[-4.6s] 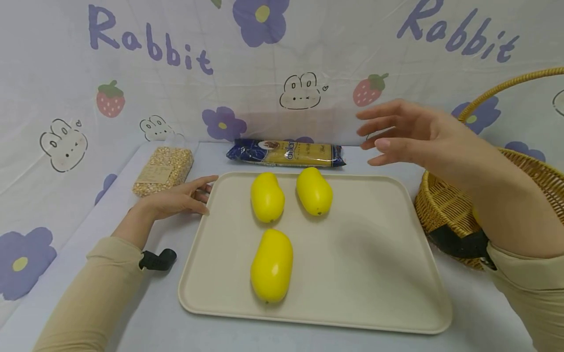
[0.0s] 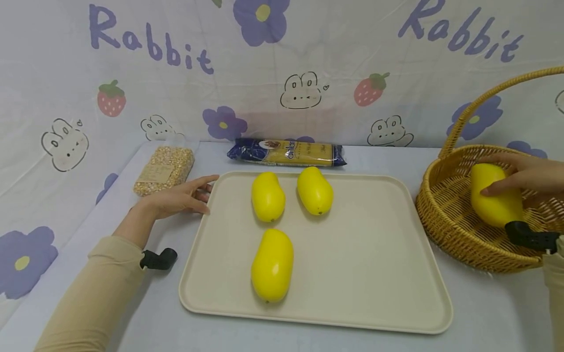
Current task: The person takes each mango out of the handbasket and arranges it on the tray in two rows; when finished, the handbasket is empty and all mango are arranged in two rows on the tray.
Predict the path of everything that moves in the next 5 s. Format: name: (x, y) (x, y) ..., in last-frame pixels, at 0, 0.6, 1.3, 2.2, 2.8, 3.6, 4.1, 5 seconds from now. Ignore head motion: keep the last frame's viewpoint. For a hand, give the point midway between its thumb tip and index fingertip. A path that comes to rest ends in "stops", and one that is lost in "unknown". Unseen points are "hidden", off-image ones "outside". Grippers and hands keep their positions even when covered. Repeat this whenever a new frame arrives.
yellow mango: (496, 196) (482, 164) (430, 162) (386, 190) (368, 209) (351, 230) (341, 242) (335, 258)
right hand: (468, 176) (458, 145) (412, 147) (372, 172) (353, 190) (337, 207) (328, 217) (322, 232)

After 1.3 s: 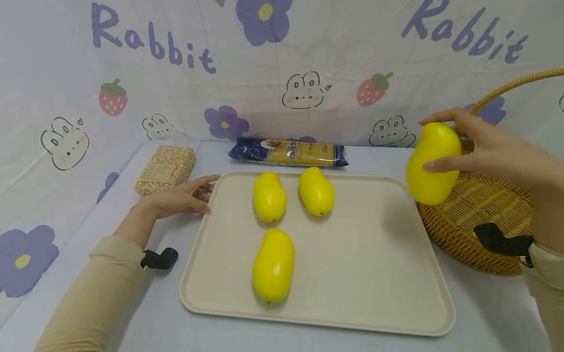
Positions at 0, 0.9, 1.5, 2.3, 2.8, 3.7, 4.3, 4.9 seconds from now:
yellow mango: (434, 163) (389, 191) (370, 210) (353, 231) (343, 243) (336, 259) (335, 263) hidden
right hand: (415, 148) (374, 172) (355, 191) (339, 208) (330, 217) (323, 233) (320, 236) unknown

